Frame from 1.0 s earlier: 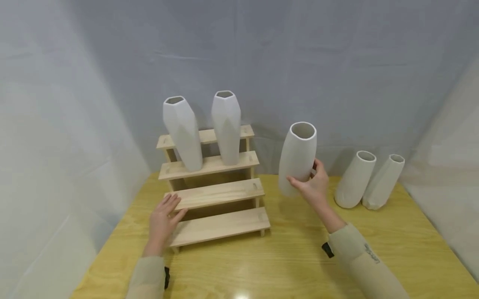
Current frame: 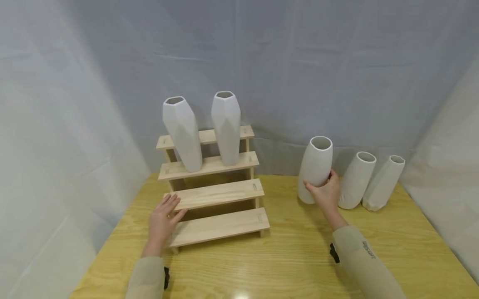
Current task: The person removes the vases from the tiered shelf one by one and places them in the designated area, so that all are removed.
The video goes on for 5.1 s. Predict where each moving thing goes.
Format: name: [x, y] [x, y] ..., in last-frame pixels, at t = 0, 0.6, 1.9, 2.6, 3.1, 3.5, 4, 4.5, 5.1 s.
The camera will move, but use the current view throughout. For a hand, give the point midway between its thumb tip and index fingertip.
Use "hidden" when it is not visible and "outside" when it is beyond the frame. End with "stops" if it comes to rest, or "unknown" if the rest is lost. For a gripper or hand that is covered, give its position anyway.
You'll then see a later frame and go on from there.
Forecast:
right hand: [308, 175] [309, 176] [311, 177] [319, 173] [317, 171] [308, 170] [294, 167] [279, 163] [264, 160]

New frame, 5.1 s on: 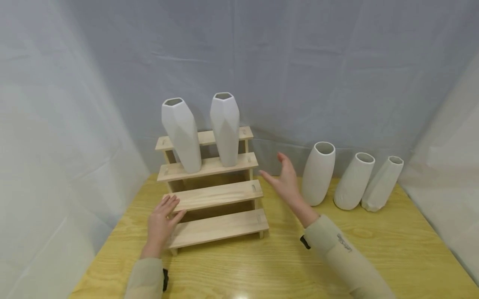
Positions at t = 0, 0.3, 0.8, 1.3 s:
right hand: [263, 161] [257, 160] [247, 155] [238, 149]

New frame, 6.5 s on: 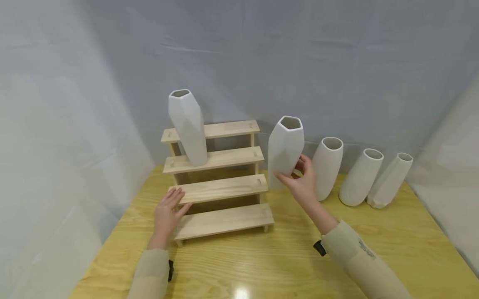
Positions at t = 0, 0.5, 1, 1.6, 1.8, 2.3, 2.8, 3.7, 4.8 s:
white faceted vase: hidden [300, 166] [322, 175] [350, 186] [357, 189] [371, 193] [378, 194] stops

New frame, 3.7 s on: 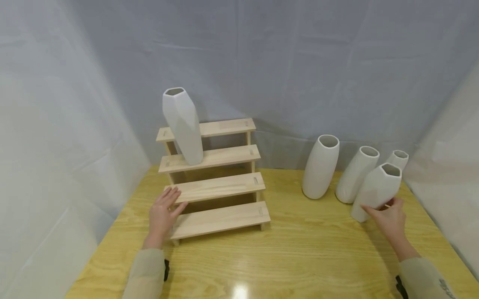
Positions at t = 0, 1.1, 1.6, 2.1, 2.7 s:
right hand: [364, 199] [382, 198] [351, 195] [307, 182] [262, 163]

